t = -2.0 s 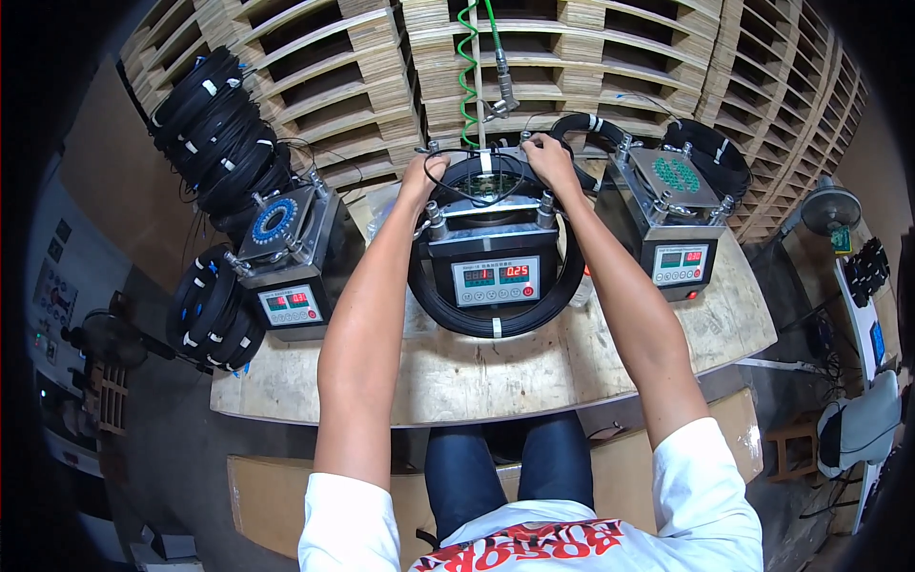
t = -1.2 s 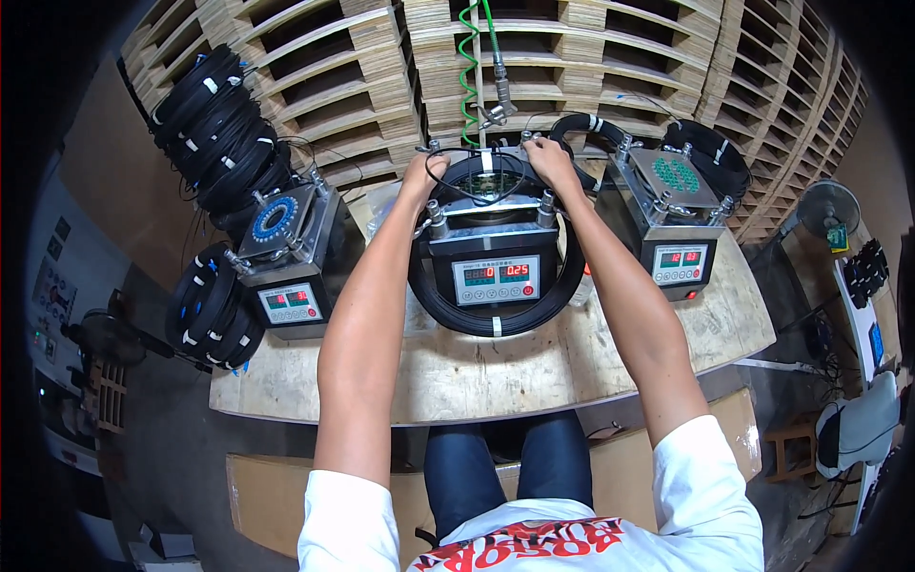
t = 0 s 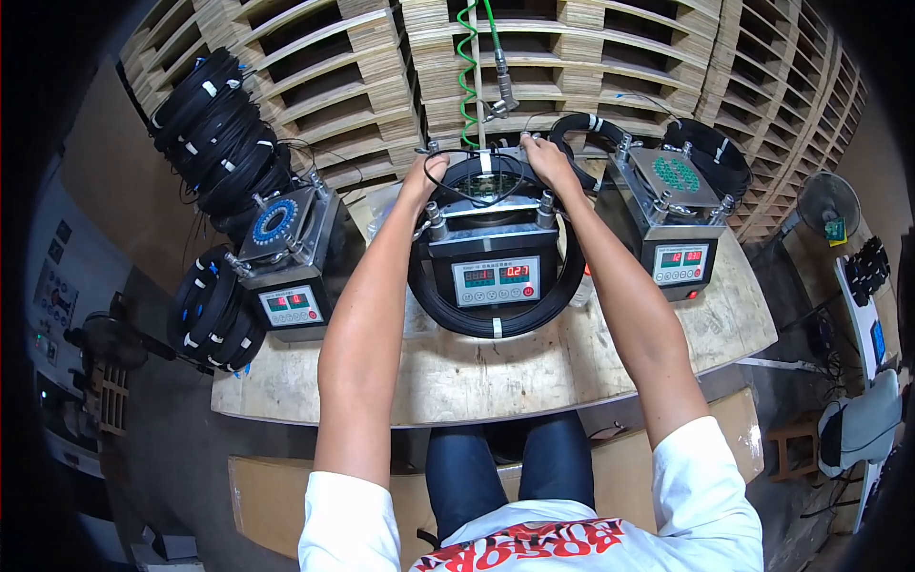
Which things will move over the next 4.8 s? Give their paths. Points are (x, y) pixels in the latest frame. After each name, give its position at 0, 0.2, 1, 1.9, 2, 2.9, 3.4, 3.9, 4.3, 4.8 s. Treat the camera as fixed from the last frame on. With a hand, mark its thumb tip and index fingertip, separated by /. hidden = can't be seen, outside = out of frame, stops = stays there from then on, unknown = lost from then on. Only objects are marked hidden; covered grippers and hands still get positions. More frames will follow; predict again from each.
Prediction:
left hand: (445, 158)/(446, 169) (443, 159)/(442, 170) (435, 161)/(427, 166) (447, 169)/(437, 163) (446, 168)/(436, 162) (448, 164)/(435, 160) (444, 164)/(429, 158) (444, 163)/(435, 160) (445, 165)/(434, 161) (434, 157)/(428, 157)
right hand: (522, 133)/(528, 145) (521, 133)/(526, 143) (503, 135)/(510, 145) (522, 141)/(521, 147) stops

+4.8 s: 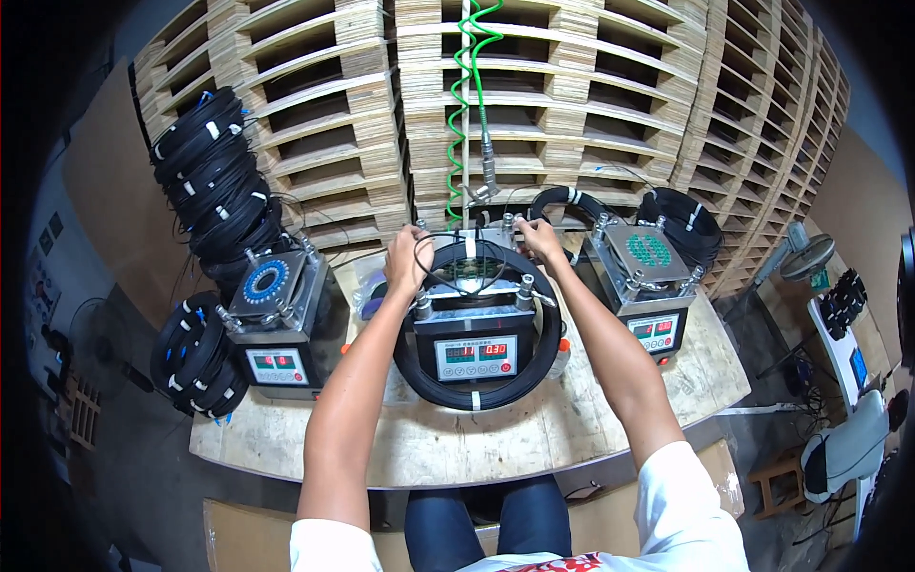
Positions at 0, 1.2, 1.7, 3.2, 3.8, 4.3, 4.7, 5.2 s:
left hand: (424, 233)/(418, 231) (426, 238)/(424, 237) (432, 233)/(422, 225) (416, 208)/(437, 222) (406, 311)/(404, 298) (432, 303)/(425, 302) (446, 307)/(436, 289) (458, 314)/(415, 261)
right hand: (516, 214)/(519, 230) (502, 221)/(512, 212) (518, 224)/(497, 200) (522, 237)/(520, 234) (519, 236)/(518, 236) (537, 264)/(546, 255) (543, 299)/(554, 293) (509, 323)/(511, 307)

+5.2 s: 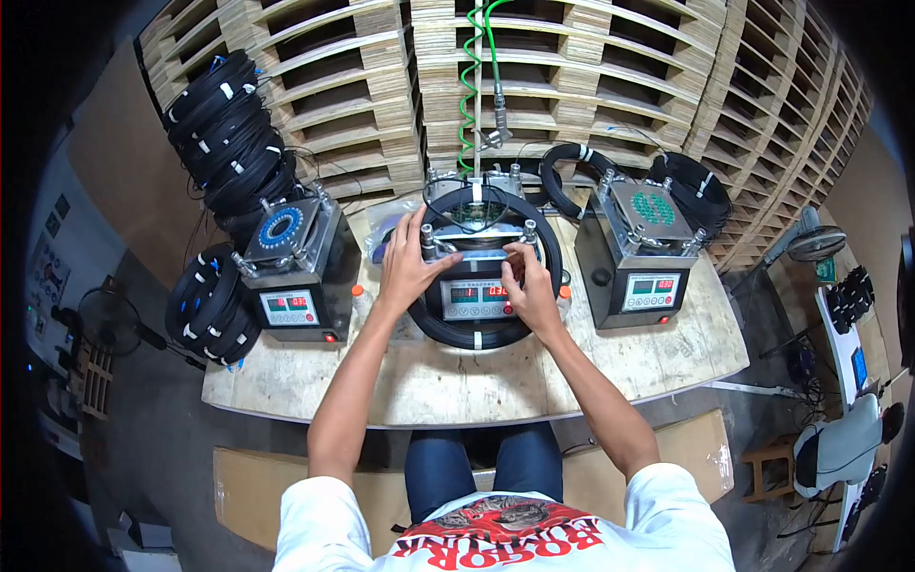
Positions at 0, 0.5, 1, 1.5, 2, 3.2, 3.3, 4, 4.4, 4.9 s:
left hand: (460, 256)/(419, 206) (459, 247)/(413, 212) (464, 243)/(422, 208) (462, 246)/(420, 211) (464, 243)/(422, 209) (413, 210)/(416, 201) (420, 173)/(426, 172) (458, 181)/(465, 179) (454, 182)/(458, 183) (432, 178)/(423, 173)
right hand: (508, 265)/(510, 251) (473, 181)/(476, 176) (488, 186)/(483, 181) (489, 184)/(489, 187) (490, 183)/(491, 183) (482, 181)/(484, 175) (488, 180)/(496, 176) (488, 178)/(498, 177) (488, 176)/(495, 174) (499, 162)/(508, 165)

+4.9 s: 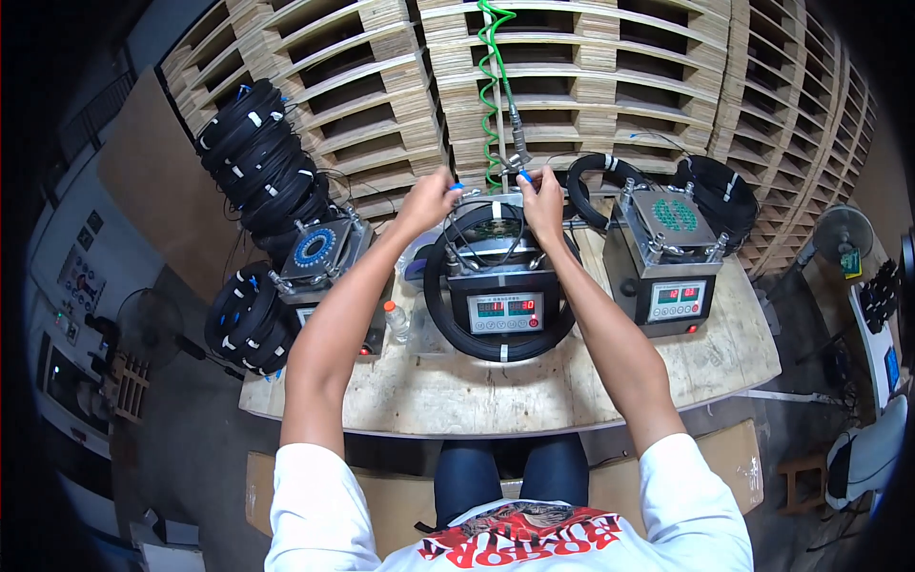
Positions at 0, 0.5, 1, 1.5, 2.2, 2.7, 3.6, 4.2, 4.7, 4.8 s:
coil of black fiber cable with white tape: (502, 282) (506, 283) (502, 285) (502, 354) (512, 454) (508, 415) stops
square metal polishing plate with green sockets: (497, 230) (497, 230) (497, 230) (497, 230) (497, 230) (497, 230) (497, 230) (497, 230) (501, 216) (494, 210)
left hand: (460, 199)/(452, 194) (431, 255)/(422, 260) (428, 263)/(421, 266) (415, 329)/(410, 318) (453, 424)/(445, 423) (453, 387)/(446, 384) (444, 411)/(457, 397) (433, 272)/(442, 260) (469, 218)/(466, 212) (467, 218)/(463, 208)
right hand: (522, 180)/(532, 183) (576, 237)/(585, 240) (581, 244)/(586, 247) (602, 308)/(606, 310) (574, 409)/(580, 411) (568, 376)/(576, 378) (565, 391)/(565, 375) (590, 254)/(578, 249) (539, 210)/(540, 212) (538, 196)/(540, 200)

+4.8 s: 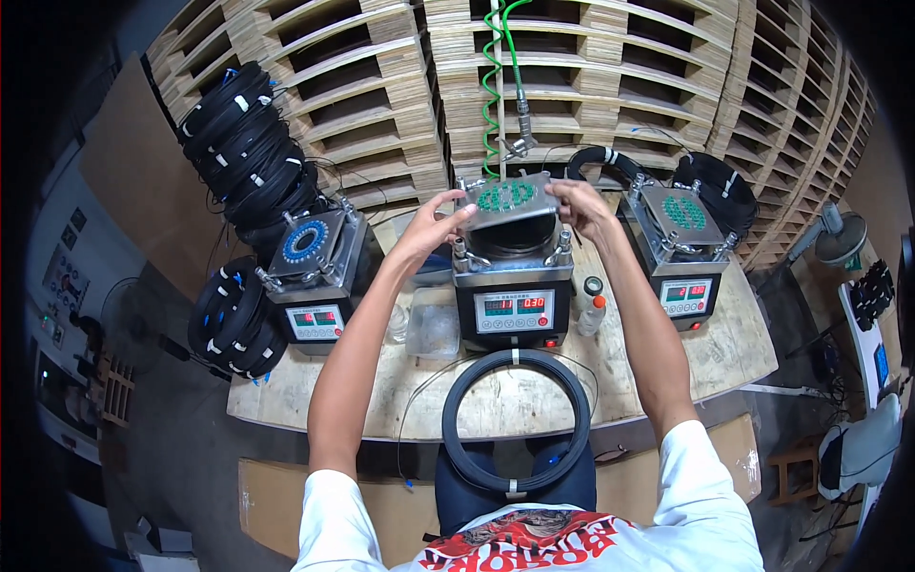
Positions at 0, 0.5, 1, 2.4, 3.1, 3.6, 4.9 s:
square metal polishing plate with green sockets: (508, 200) (478, 183) (453, 172) stops
metal air gun on green hose: (525, 140) (525, 140) (525, 140) (578, 179) (563, 203) (545, 203) (521, 169)
left hand: (475, 208)/(468, 197) (457, 213)/(454, 210) (450, 204)/(443, 197) (446, 208)/(429, 200) (444, 202)/(427, 198) (441, 203)/(423, 197) (449, 209)/(429, 192)
right hand: (548, 187)/(550, 191) (481, 144)/(483, 150) (544, 133)/(538, 132) (565, 180)/(558, 171) (547, 199)/(541, 192) (530, 200)/(524, 191) (508, 162)/(504, 160)

